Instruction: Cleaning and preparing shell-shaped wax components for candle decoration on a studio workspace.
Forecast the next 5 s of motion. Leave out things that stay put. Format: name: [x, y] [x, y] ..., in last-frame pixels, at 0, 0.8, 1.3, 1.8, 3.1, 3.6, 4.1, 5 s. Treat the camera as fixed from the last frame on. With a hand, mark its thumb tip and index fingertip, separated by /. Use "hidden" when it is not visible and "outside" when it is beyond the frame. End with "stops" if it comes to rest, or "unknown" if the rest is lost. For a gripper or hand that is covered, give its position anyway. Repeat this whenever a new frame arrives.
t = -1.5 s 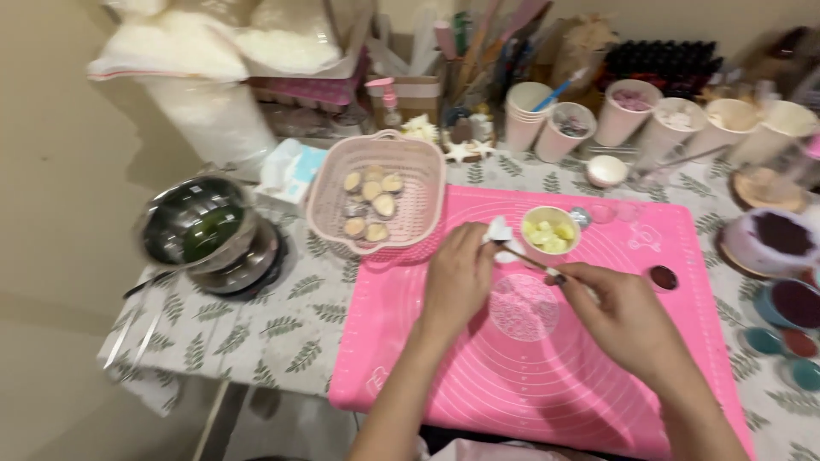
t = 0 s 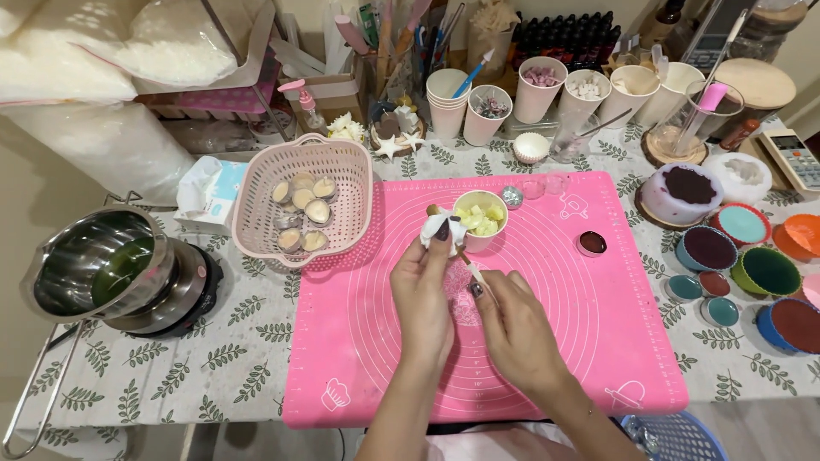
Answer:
crumpled white tissue: [441, 230] [400, 253] [401, 261] [402, 259] [423, 259] [436, 255] [436, 246] [425, 253]
gold spoon with white handle: [466, 261] [513, 305] [481, 297] stops
paper cup of yellow wax pieces: [479, 219] [479, 219] [477, 218] [475, 140] stops
left hand: [441, 236]/[449, 223] [400, 253]/[411, 244] [400, 263]/[403, 252] [400, 264]/[397, 250] [425, 266]/[424, 254] [437, 266]/[431, 246] [443, 250]/[427, 230] [431, 260]/[417, 238]
right hand: [481, 293]/[479, 283] [536, 332]/[535, 326] [479, 249]/[483, 168] [471, 163]/[484, 109] [617, 185]/[614, 165] [621, 306]/[635, 271] [689, 335]/[714, 323] [668, 314]/[676, 314]

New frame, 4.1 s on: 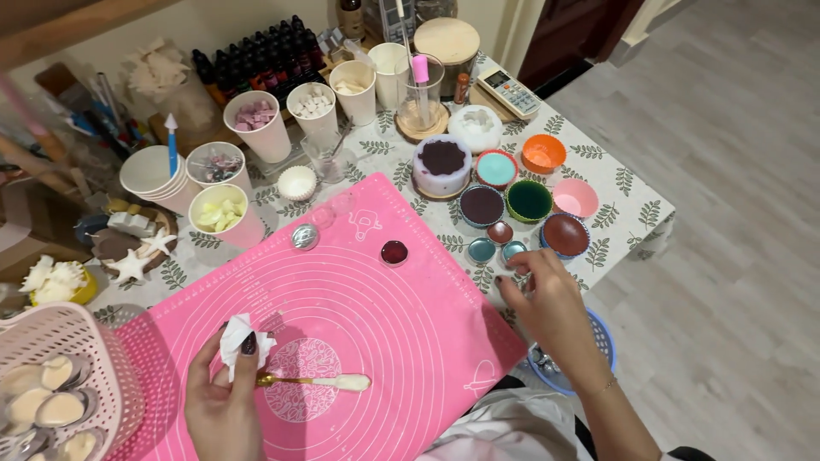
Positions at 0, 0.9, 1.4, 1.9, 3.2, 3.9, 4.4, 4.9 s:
crumpled white tissue: [243, 343] [240, 355] [250, 349] [251, 351] [244, 371] [243, 376] stops
left hand: [250, 347]/[225, 331] [248, 360]/[224, 342] [256, 356]/[232, 337] [257, 356]/[235, 339] [249, 375]/[227, 360] [246, 382]/[226, 364] stops
right hand: [498, 284]/[508, 263] [479, 271]/[486, 266] [502, 276]/[520, 254] [493, 275]/[514, 260] [379, 262]/[396, 228] [378, 262]/[399, 230] [383, 261]/[400, 235] [396, 273]/[412, 245]

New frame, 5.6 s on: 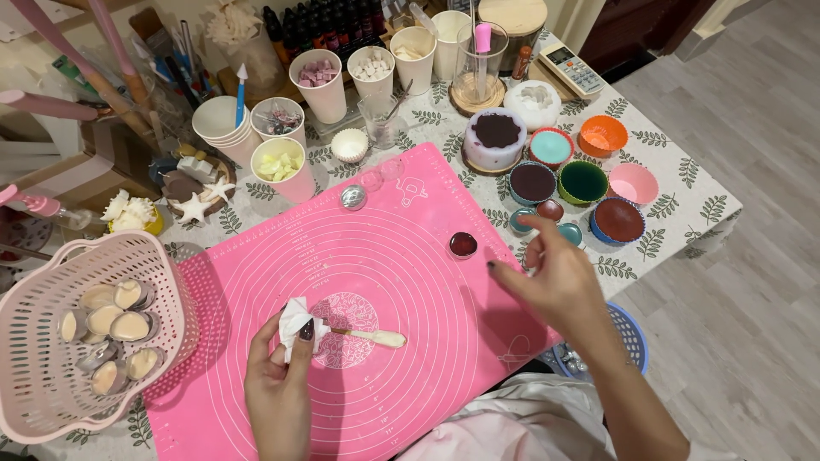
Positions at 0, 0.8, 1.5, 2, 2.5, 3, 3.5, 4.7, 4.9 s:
crumpled white tissue: [300, 325] [307, 325] [315, 322] [376, 279] [429, 246] [448, 248] [470, 256] [495, 260] [498, 261]
dark red wax tealight: [463, 245] [460, 246] [467, 253] [467, 253] [467, 253] [477, 254] [501, 258] [527, 262] [530, 262]
left hand: [306, 332]/[285, 314] [311, 334]/[292, 314] [320, 330]/[299, 308] [373, 295]/[372, 274] [418, 255]/[423, 231] [437, 254]/[445, 235] [460, 260]/[468, 242] [488, 266]/[493, 246] [494, 265]/[496, 246]
right hand: [494, 273]/[524, 223] [454, 267]/[468, 213] [477, 274]/[498, 220] [519, 281]/[524, 260] [515, 295]/[512, 276] [546, 295]/[540, 278] [562, 298]/[559, 280] [541, 313]/[531, 293] [543, 310]/[535, 293]

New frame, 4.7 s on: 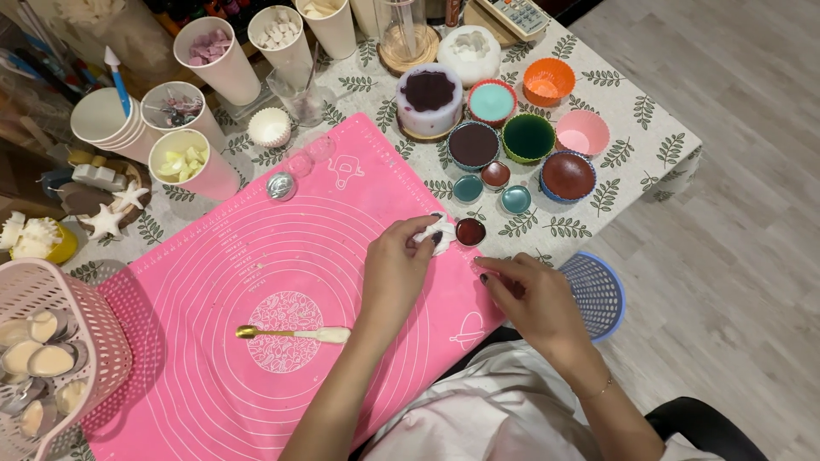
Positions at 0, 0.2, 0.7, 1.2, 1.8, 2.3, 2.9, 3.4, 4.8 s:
crumpled white tissue: [438, 233] [441, 233] [447, 231] [467, 262] [474, 250] [485, 252] [489, 248] [489, 251] [163, 310]
dark red wax tealight: [470, 232] [473, 231] [479, 227] [479, 226] [486, 216] [480, 198] stops
left hand: [431, 241]/[435, 219] [436, 239]/[438, 218] [444, 238]/[441, 218] [463, 270]/[460, 256] [470, 252]/[459, 241] [478, 254]/[469, 244] [481, 250]/[471, 239] [478, 254]/[469, 243] [102, 351]/[98, 299]
right hand: [490, 283]/[479, 262] [492, 279]/[484, 261] [498, 279]/[493, 259] [510, 276]/[513, 267] [534, 273]/[541, 264] [537, 263]/[538, 255] [534, 244]/[527, 222] [525, 245]/[518, 223] [200, 316]/[188, 298]

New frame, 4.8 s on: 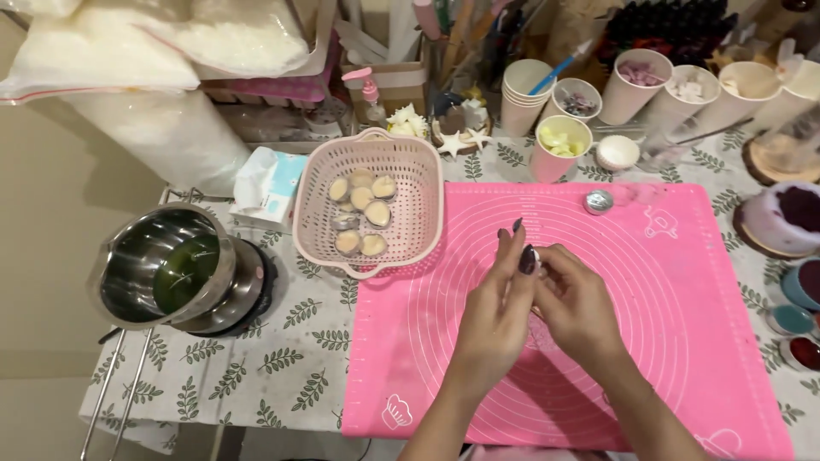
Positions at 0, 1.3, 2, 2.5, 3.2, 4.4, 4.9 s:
crumpled white tissue: [534, 260] [126, 67] hidden hidden hidden [392, 313] [395, 311]
gold spoon with white handle: [558, 333] [558, 333] [558, 333] [558, 333] [579, 363] [433, 266] [445, 237]
rectangular metal scraper: hidden hidden outside [816, 372] [637, 309] [599, 235] [522, 236]
left hand: [526, 266]/[520, 227] [88, 45]/[144, 42] [263, 162]/[293, 150] [557, 352]/[585, 321] [532, 371]/[554, 352] [413, 309]/[409, 297] [420, 304]/[414, 289]
right hand: [528, 278]/[523, 258] outside outside outside/[813, 389] [654, 325]/[643, 318] [617, 244]/[611, 255] [539, 230]/[528, 220]

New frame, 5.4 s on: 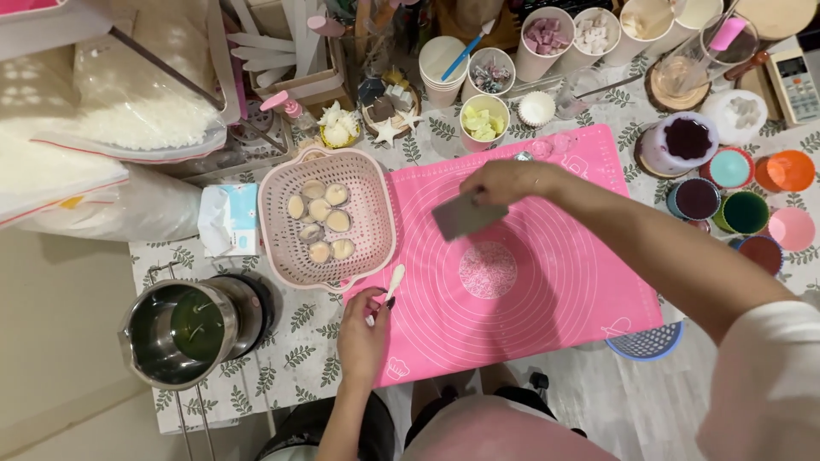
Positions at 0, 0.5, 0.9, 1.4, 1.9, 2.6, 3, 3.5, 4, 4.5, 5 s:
crumpled white tissue: [370, 318] [363, 317] [394, 319] hidden hidden hidden hidden hidden [213, 422] [136, 454] [91, 355]
gold spoon with white handle: [391, 289] [382, 285] [378, 300] stops
rectangular metal scraper: [468, 214] [498, 223] [487, 252] [486, 265] [478, 273] [477, 274] [478, 277] [477, 274] [310, 248] [181, 298] [162, 298]
left hand: [385, 308]/[378, 293] [376, 305]/[371, 292] [402, 301]/[393, 278] [471, 315]/[439, 268] [468, 316]/[430, 268] [447, 306]/[414, 255] [456, 308]/[430, 253] [450, 311]/[417, 250] [157, 404]/[202, 370] [113, 432]/[108, 394] [98, 364]/[60, 340]
right hand: [478, 206]/[466, 204] [513, 220]/[509, 214] [501, 260]/[502, 262] [497, 275]/[499, 278] [487, 285]/[484, 283] [485, 284]/[481, 283] [483, 286]/[482, 289] [489, 286]/[483, 288] [330, 256]/[329, 262] [192, 306]/[215, 299] [177, 304]/[201, 295]

